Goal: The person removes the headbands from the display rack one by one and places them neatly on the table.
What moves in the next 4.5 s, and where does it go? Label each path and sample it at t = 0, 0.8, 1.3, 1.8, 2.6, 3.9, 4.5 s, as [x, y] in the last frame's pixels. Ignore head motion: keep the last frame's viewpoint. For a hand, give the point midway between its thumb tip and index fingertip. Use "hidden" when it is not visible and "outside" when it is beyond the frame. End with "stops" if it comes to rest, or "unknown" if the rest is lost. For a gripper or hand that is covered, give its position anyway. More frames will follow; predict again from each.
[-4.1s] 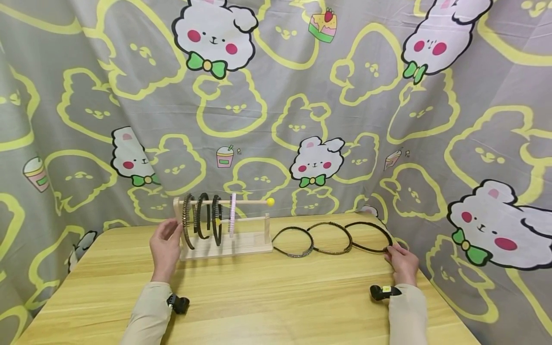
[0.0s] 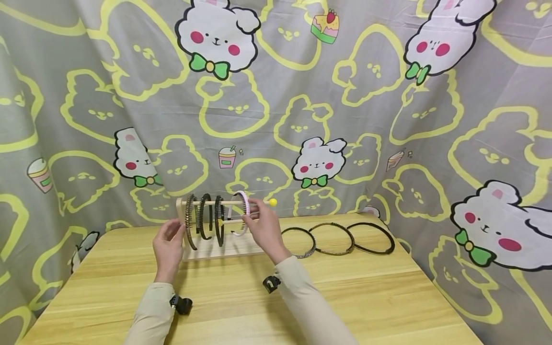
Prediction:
pink headband: [240, 212] [259, 212] [268, 212] [277, 214] [302, 217] [382, 245] [389, 263]
right hand: [244, 209] [270, 208] [284, 209] [297, 213] [325, 218] [410, 251] [419, 270]

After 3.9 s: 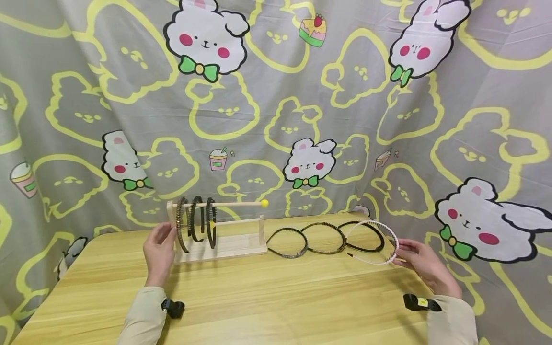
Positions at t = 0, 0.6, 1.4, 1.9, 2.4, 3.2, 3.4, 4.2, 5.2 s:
pink headband: [372, 242] [379, 260] [383, 266] stops
right hand: [398, 248] [407, 266] [410, 276] [409, 282] [411, 279] [392, 242] [377, 231] [298, 206] [214, 207]

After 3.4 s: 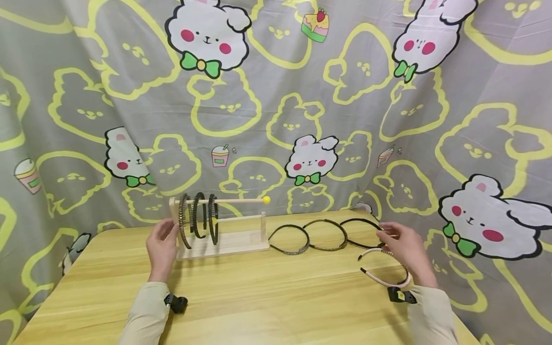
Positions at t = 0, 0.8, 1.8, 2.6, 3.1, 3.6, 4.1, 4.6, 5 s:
black toothed headband: [213, 218] [213, 218] [213, 218] [213, 217] [216, 215] [227, 213] [244, 208] [262, 199] [273, 195]
right hand: [380, 229] [301, 203] [216, 204] [206, 211] [212, 209] [229, 206] [248, 202] [269, 199] [284, 199]

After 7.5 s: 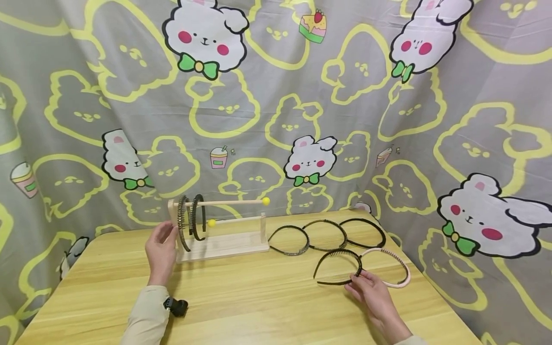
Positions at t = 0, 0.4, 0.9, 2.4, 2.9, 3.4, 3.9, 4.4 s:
right hand: [358, 277] [354, 281] [359, 283] [337, 264] [306, 244] [273, 224] [240, 208] [211, 204]

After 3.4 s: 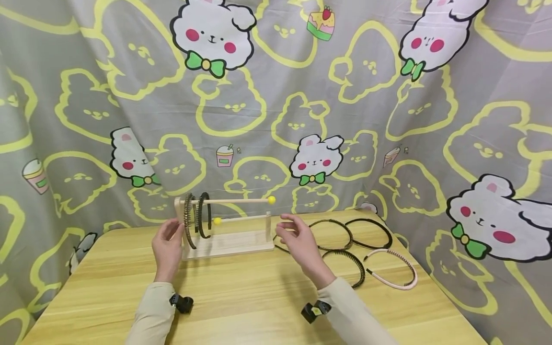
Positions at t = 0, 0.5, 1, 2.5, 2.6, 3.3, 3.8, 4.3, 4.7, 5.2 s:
black ridged headband: [204, 215] [204, 215] [204, 215] [206, 211] [209, 210] [225, 208] [238, 207] [254, 208] [268, 208] [286, 210]
right hand: [278, 223] [245, 207] [217, 203] [207, 199] [211, 198] [236, 200] [257, 201] [275, 204] [291, 206] [310, 211]

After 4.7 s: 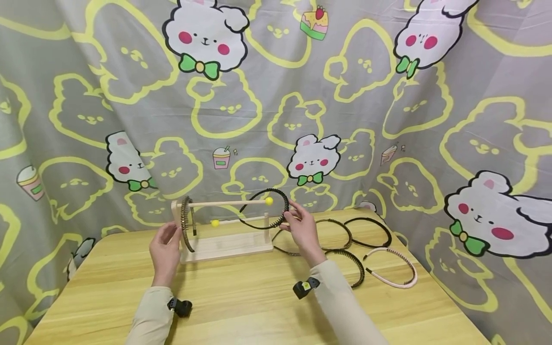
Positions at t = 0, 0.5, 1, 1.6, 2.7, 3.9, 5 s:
black ridged headband: [265, 209] [283, 211] [295, 227] [287, 260] [290, 272] stops
right hand: [287, 207] [307, 211] [320, 227] [312, 260] [315, 275] [313, 275] [236, 228]

